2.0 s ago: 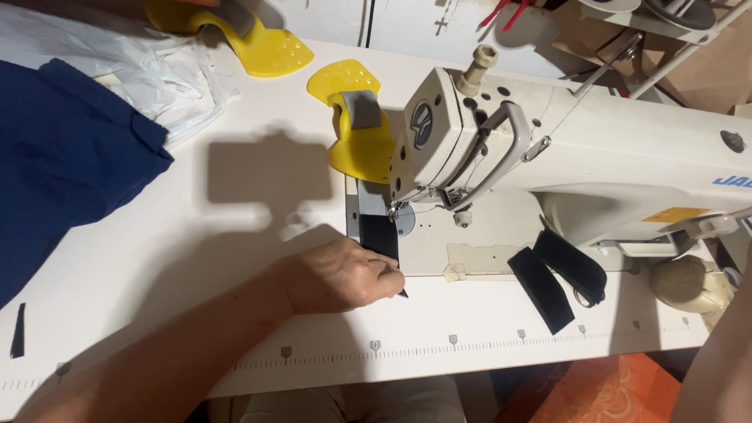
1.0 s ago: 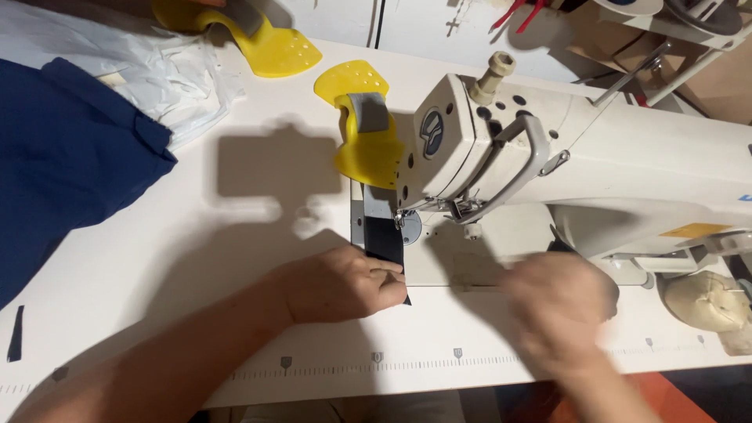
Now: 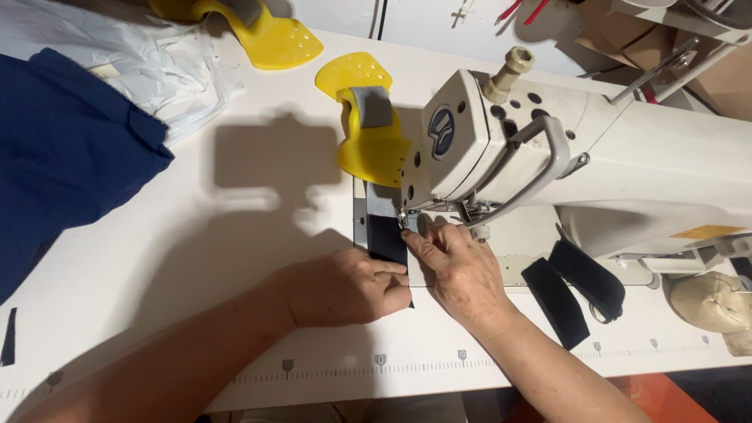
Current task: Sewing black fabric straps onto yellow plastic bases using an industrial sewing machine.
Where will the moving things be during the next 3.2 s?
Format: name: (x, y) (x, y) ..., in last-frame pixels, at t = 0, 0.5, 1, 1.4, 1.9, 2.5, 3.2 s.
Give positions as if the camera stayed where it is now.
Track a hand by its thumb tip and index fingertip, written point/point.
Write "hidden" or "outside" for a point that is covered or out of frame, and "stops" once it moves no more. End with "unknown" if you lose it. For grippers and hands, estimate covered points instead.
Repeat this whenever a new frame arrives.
yellow plastic base with gray and black strap: (372, 140) (372, 138) (373, 134) (373, 128) (374, 125) (374, 122) (373, 115)
left hand: (404, 288)/(385, 289) (399, 279)/(384, 281) (402, 267)/(384, 275) (403, 268)/(386, 277) (397, 268)/(380, 277) (397, 265)/(378, 274) (391, 255)/(376, 264)
right hand: (421, 249)/(406, 234) (425, 250)/(404, 233) (425, 248)/(403, 233) (426, 248)/(404, 233) (428, 250)/(405, 241) (418, 263)/(408, 264) (420, 259)/(407, 261)

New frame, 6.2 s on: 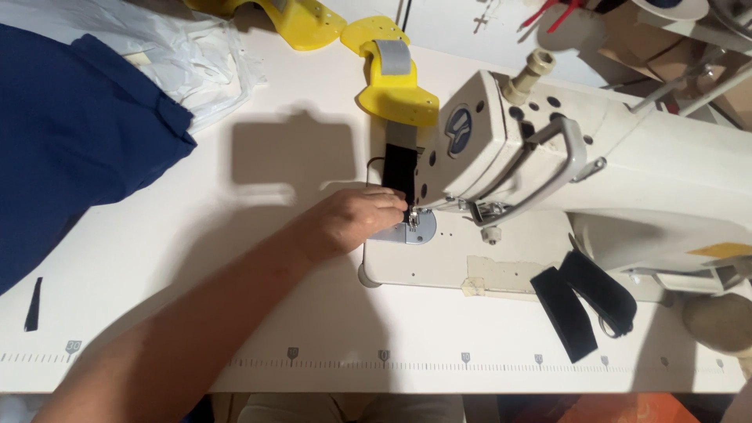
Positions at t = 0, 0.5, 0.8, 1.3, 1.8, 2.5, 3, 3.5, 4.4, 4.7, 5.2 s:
yellow plastic base with gray and black strap: (396, 93) (396, 91) (397, 92) (393, 97) (351, 109) (289, 171) stops
left hand: (394, 218)/(396, 231) (397, 216)/(400, 222) (399, 186)/(408, 179) (408, 177)/(404, 175) (369, 185)/(366, 189) (368, 239)/(379, 225) (395, 250)/(400, 245) (396, 250)/(408, 243) (393, 258)/(405, 250) (395, 257)/(404, 251) (393, 259)/(398, 253)

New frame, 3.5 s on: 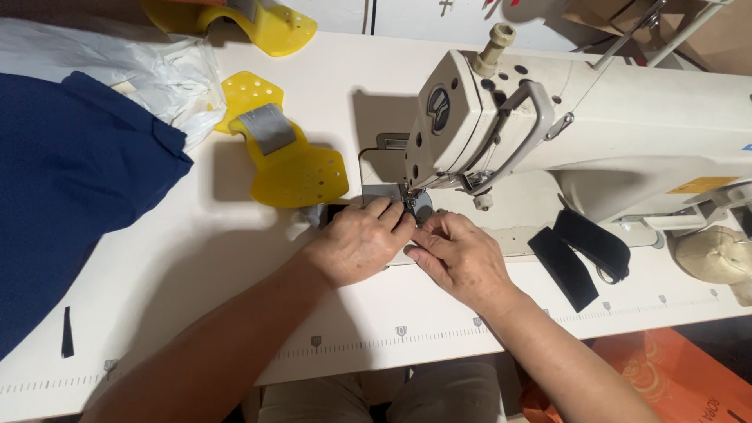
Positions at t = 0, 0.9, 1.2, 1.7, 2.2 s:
right hand: (413, 250)/(411, 232) (422, 243)/(420, 237) (422, 242)/(421, 238) (430, 238)/(419, 230) (432, 238)/(419, 231)

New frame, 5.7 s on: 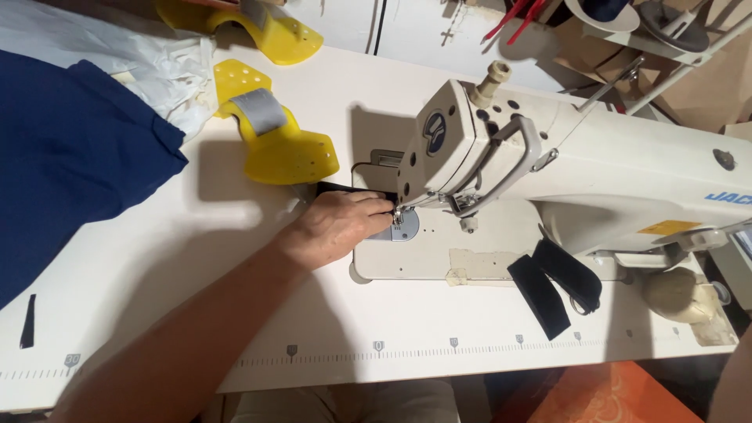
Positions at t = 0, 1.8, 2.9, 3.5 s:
yellow plastic base with gray and black strap: (282, 146) (307, 148) (360, 391) (387, 414)
left hand: (372, 224)/(388, 220) (271, 143)/(302, 135) outside/(378, 410) (414, 370)/(398, 354)

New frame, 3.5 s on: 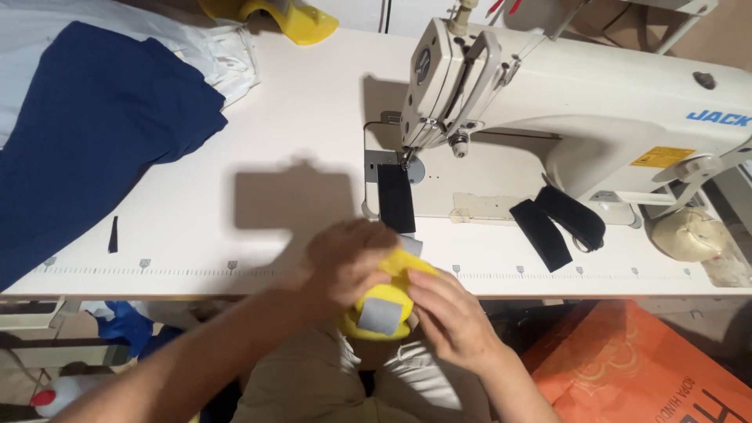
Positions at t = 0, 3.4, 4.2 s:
yellow plastic base with gray and black strap: (385, 296) (401, 279) (395, 261)
left hand: (410, 266)/(393, 244) (396, 210)/(397, 204) (395, 206)/(402, 196)
right hand: (414, 307)/(412, 289) (409, 313)/(402, 307) (411, 294)/(401, 292)

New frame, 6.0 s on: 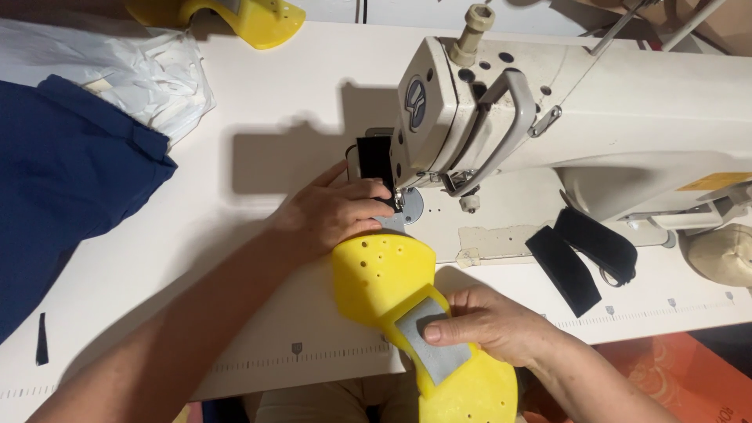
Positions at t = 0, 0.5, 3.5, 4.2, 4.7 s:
yellow plastic base with gray and black strap: (403, 303) (402, 294) (419, 278) (513, 198) (533, 205)
left hand: (378, 221)/(386, 214) (378, 215)/(384, 208) (373, 212)/(388, 182) (391, 236)/(403, 221) (402, 256)/(429, 240)
right hand: (428, 335)/(414, 335) (423, 320)/(411, 320) (487, 407)/(472, 396) (644, 234)/(611, 231) (638, 277)/(623, 249)

